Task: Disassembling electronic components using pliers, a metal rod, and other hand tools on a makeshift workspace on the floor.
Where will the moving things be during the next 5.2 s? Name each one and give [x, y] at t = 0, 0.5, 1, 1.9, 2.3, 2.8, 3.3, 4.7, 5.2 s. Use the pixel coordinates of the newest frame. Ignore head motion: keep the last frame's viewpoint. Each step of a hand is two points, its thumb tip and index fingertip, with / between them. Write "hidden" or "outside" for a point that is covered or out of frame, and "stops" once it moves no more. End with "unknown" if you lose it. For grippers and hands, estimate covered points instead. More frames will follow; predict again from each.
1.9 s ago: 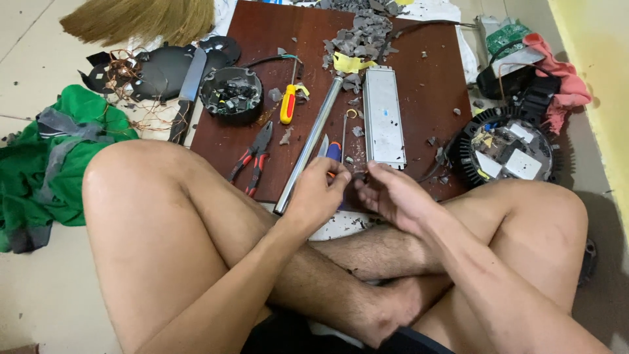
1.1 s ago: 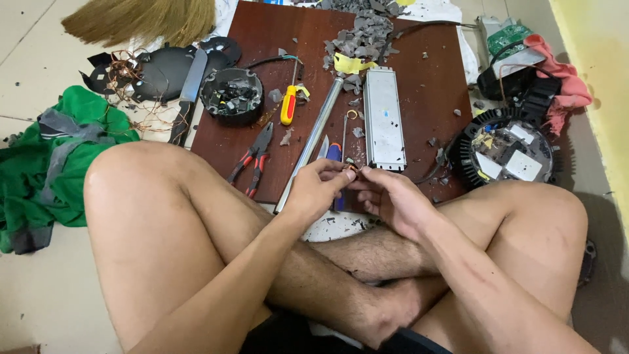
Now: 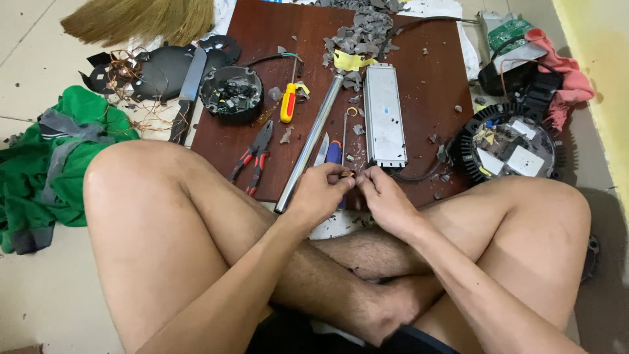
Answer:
small copper coil component: [350, 175] [346, 177] [354, 174] [363, 175] [366, 173] [362, 177] [359, 181] [364, 176] [361, 172]
right hand: [361, 177]/[358, 186] [351, 181]/[347, 177] [356, 179]/[348, 173] [371, 165]/[364, 174] [374, 165]/[367, 178] [365, 166]/[361, 178] [361, 166]/[361, 184] [364, 165]/[354, 193] [367, 161]/[349, 188]

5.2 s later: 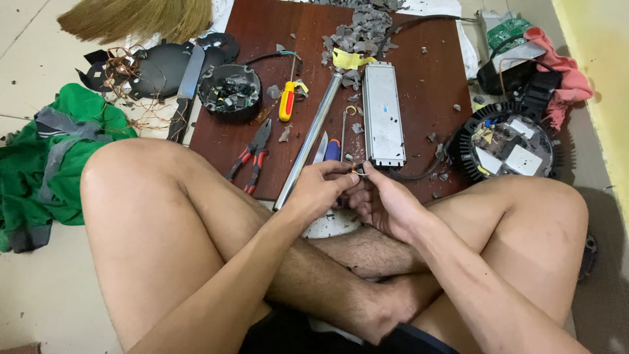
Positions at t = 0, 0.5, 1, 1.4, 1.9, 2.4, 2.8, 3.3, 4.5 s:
small copper coil component: [359, 171] [360, 176] [379, 169] [389, 171] [379, 174] [376, 174] [371, 170] [373, 170] [384, 163]
red and black handled pliers: [255, 149] [255, 149] [259, 140] [300, 140] [337, 175] [338, 177] [336, 175] [330, 158] [324, 154]
left hand: [359, 178]/[351, 168] [356, 177]/[351, 164] [260, 174]/[243, 159] [286, 153]/[286, 146] [310, 190]/[315, 175] [315, 190]/[316, 184] [315, 192]/[321, 188] [308, 179]/[313, 169] [307, 172]/[305, 161]
right hand: [365, 159]/[347, 187] [366, 159]/[355, 179] [387, 149]/[372, 166] [399, 156]/[382, 171] [391, 155]/[374, 175] [383, 159]/[374, 178] [379, 156]/[367, 182] [382, 166]/[372, 166] [400, 158]/[386, 163]

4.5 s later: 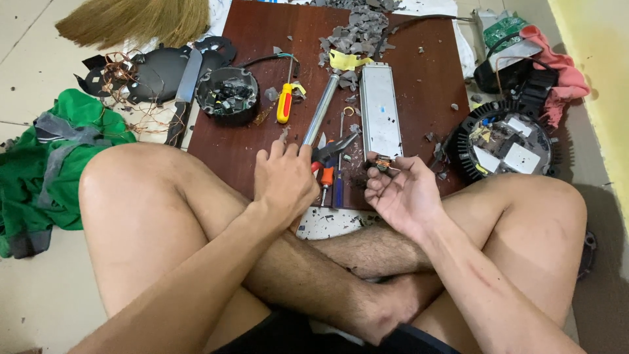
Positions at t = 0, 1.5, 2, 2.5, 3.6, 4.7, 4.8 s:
small copper coil component: [382, 163] [399, 171] [382, 161] [375, 159] [372, 157] [377, 160] [380, 159]
red and black handled pliers: [322, 155] [317, 158] [281, 144] [271, 148] [271, 148] [267, 144] [274, 140]
small wooden-handled knife: [321, 143] [321, 143] [321, 143] [321, 143] [317, 155] [316, 145] [316, 145]
shiny metal rod: [310, 138] [310, 138] [310, 138] [309, 140] [298, 134] stops
left hand: [306, 174]/[304, 162] [304, 175]/[300, 165] [285, 160]/[266, 145] [305, 194]/[305, 181] [295, 181]/[296, 169] [266, 158]/[245, 147] [264, 144]/[253, 150]
right hand: [399, 158]/[384, 164] [402, 163]/[386, 166] [387, 156]/[378, 159] [382, 156]/[378, 163] [381, 155]/[375, 164] [383, 165]/[376, 160] [387, 161]/[380, 157]

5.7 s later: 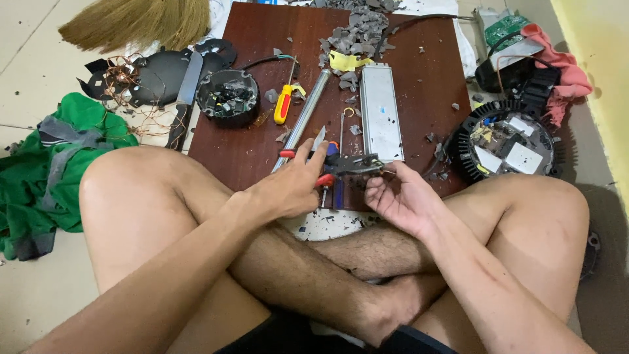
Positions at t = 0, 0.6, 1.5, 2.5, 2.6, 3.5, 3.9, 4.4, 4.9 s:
small copper coil component: [377, 165] [375, 172] [365, 162] [372, 166] [373, 166] [366, 162] [368, 164] [365, 168] [360, 170]
red and black handled pliers: [332, 166] [334, 179] [328, 171] [330, 175] [332, 176] [333, 178] [333, 168] [332, 173] [327, 173]
left hand: [309, 194]/[325, 143] [313, 203]/[318, 183] [305, 196]/[314, 171] [307, 200]/[316, 173] [306, 203]/[316, 174] [319, 202]/[317, 181] [314, 191]/[320, 152] [313, 189]/[314, 172] [308, 186]/[311, 168]
right hand: [381, 166]/[382, 173] [384, 161]/[380, 179] [375, 160]/[368, 158] [379, 168]/[373, 154] [378, 168]/[373, 153] [373, 169]/[371, 153] [379, 162]/[376, 158] [371, 166]/[373, 164] [366, 169]/[366, 166]

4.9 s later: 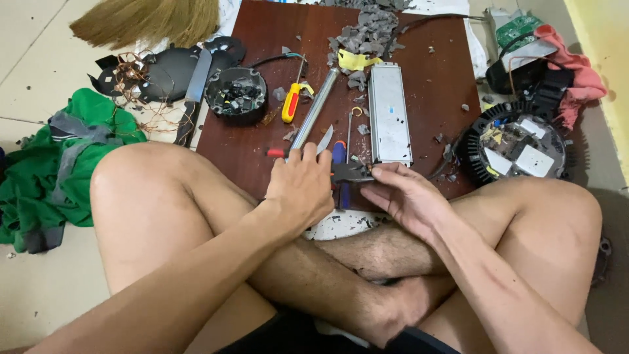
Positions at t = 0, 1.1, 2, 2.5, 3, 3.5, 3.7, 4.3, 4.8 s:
small copper coil component: [369, 170] [380, 163] [377, 178] [378, 174] [365, 181] [367, 178] [368, 178] [374, 114] [387, 113]
red and black handled pliers: [335, 172] [347, 164] [345, 177] [345, 168] [340, 180] [345, 181] [345, 182] [364, 141] [383, 139]
left hand: [316, 186]/[319, 167] [332, 181]/[333, 161] [325, 192]/[334, 158] [321, 188]/[343, 136] [326, 192]/[326, 169] [331, 195]/[324, 182] [330, 194]/[323, 184] [373, 172]/[358, 176] [388, 169]/[376, 168]
right hand: [375, 169]/[374, 166] [379, 175]/[373, 170] [379, 167]/[383, 183] [382, 168]/[384, 180] [368, 168]/[369, 184] [370, 166]/[370, 183] [372, 166]/[371, 183] [341, 222]/[343, 189] [352, 220]/[351, 186]

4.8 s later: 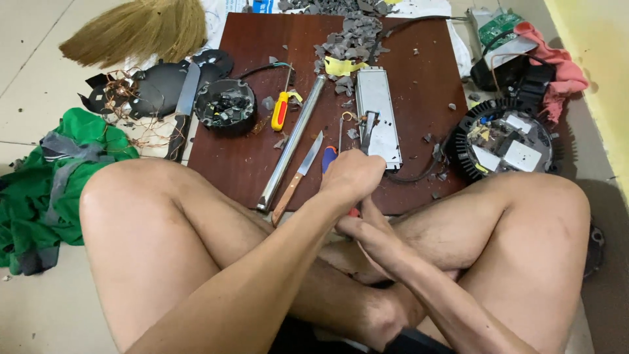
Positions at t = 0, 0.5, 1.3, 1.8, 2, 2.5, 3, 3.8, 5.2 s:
small copper coil component: [371, 117] [360, 115] [389, 115] [407, 161] [394, 162] [371, 168] [372, 166] hidden [366, 172]
red and black handled pliers: [365, 144] [358, 143] [372, 137] [354, 161] [329, 161] [291, 185] stops
left hand: [374, 172]/[364, 172] [373, 170]/[361, 172] [364, 161]/[352, 160] [337, 175]/[332, 160] [325, 179]/[309, 164] [363, 179]/[357, 169] [364, 168]/[363, 158] [363, 175]/[358, 184] [369, 182]/[364, 166]
right hand: [341, 225]/[340, 190] [336, 207]/[344, 183] [373, 176]/[358, 177] [418, 141]/[403, 150] [404, 162]/[389, 153] [375, 176]/[379, 161] [381, 166]/[376, 165] [370, 176]/[366, 175] [371, 182]/[372, 171]

